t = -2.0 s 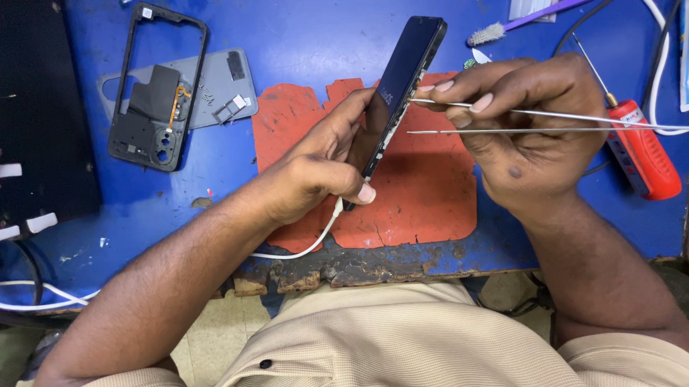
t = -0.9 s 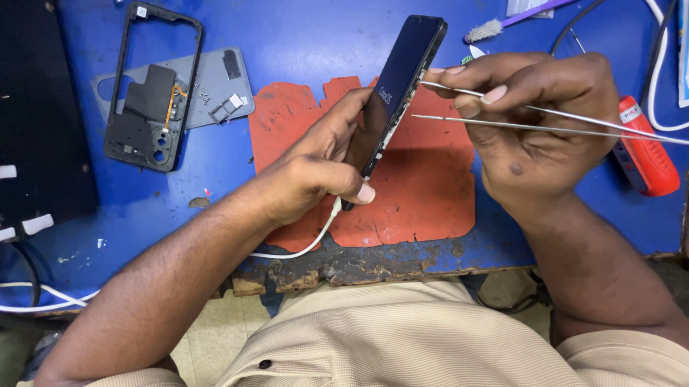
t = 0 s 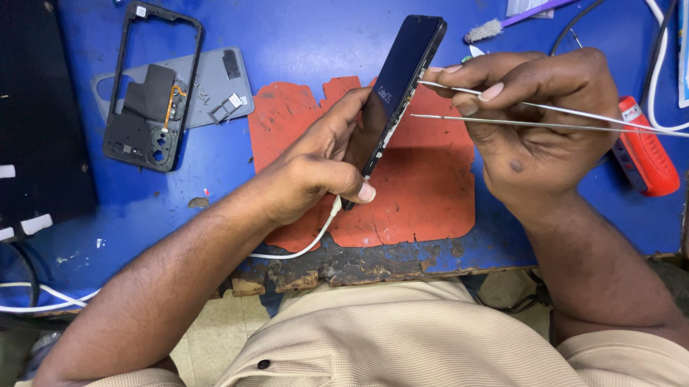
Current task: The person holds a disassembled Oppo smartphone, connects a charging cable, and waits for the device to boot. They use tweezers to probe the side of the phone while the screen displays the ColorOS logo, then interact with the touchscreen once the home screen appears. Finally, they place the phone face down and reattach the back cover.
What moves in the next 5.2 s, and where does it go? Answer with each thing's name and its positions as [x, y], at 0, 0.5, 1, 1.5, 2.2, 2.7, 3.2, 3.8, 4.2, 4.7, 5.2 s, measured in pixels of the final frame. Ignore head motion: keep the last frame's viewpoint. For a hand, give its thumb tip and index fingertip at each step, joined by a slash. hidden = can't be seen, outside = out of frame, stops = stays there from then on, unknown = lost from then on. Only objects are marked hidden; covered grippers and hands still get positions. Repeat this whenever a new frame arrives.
black smartphone: [393, 106] [393, 107] [392, 107] [393, 106] [392, 107] [394, 107] [394, 107] [393, 107] [373, 85] [340, 57] [344, 55]
metal tweezers: [558, 117] [556, 121] [554, 122] [554, 121] [553, 121] [556, 120] [555, 121] [559, 116] [572, 61] [425, 102] [420, 101]
left hand: [359, 192]/[395, 100] [358, 193]/[396, 99] [357, 194]/[395, 98] [358, 194]/[396, 97] [357, 195]/[397, 96] [358, 195]/[396, 96] [358, 195]/[396, 96] [358, 195]/[397, 95] [352, 185]/[366, 69] [361, 145]/[294, 5] [367, 142]/[304, 15]
right hand: [463, 90]/[500, 90] [460, 92]/[498, 95] [460, 93]/[491, 100] [459, 94]/[497, 96] [461, 93]/[498, 98] [465, 96]/[498, 93] [462, 92]/[500, 97] [466, 92]/[505, 93] [474, 73]/[499, 51] [445, 110]/[444, 104] [450, 104]/[447, 99]

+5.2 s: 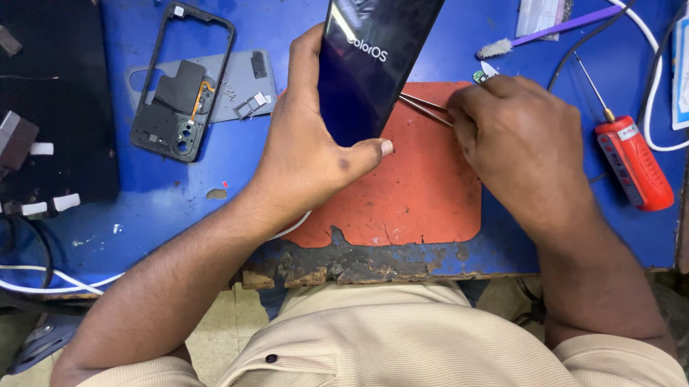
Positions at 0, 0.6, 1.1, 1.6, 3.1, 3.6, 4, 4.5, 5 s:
black smartphone: [369, 61] [371, 74] [366, 66] [389, 69] [375, 63] [376, 64] [373, 67] [370, 77] [371, 84]
metal tweezers: [433, 110] [418, 103] hidden hidden hidden hidden [450, 113] [442, 118] [441, 121]
left hand: [384, 143]/[336, 24] [372, 163]/[372, 53] [393, 141]/[343, 40] [366, 144]/[364, 56] [313, 62]/[404, 77] [310, 64]/[412, 75] [305, 63]/[402, 81] [301, 66]/[397, 87] [299, 65]/[400, 91]
right hand: [461, 113]/[458, 109] [431, 125]/[431, 116] [391, 164]/[398, 97] [405, 141]/[414, 85] [397, 151]/[404, 73] [393, 152]/[449, 33] [421, 128]/[476, 28] [425, 111]/[428, 96] [423, 117]/[428, 108]

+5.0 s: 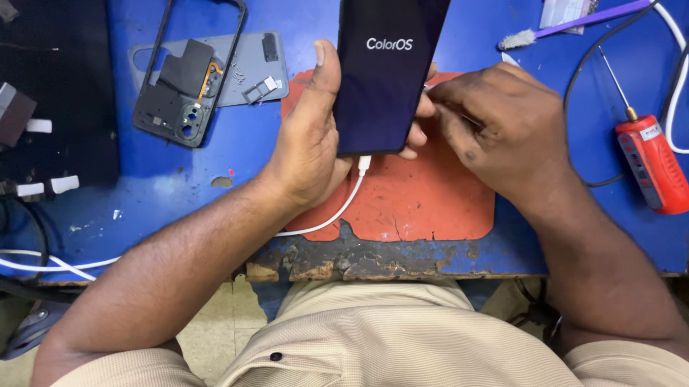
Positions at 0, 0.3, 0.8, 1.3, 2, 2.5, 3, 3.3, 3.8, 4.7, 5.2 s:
black smartphone: [388, 67] [389, 67] [390, 65] [391, 54] [387, 46] stops
metal tweezers: [458, 110] [457, 106] [454, 100] [457, 94] stops
right hand: [438, 106]/[444, 95] [446, 106]/[439, 81] [453, 104]/[443, 80] [459, 106]/[446, 70] [449, 98]/[457, 80] [449, 104]/[460, 79] stops

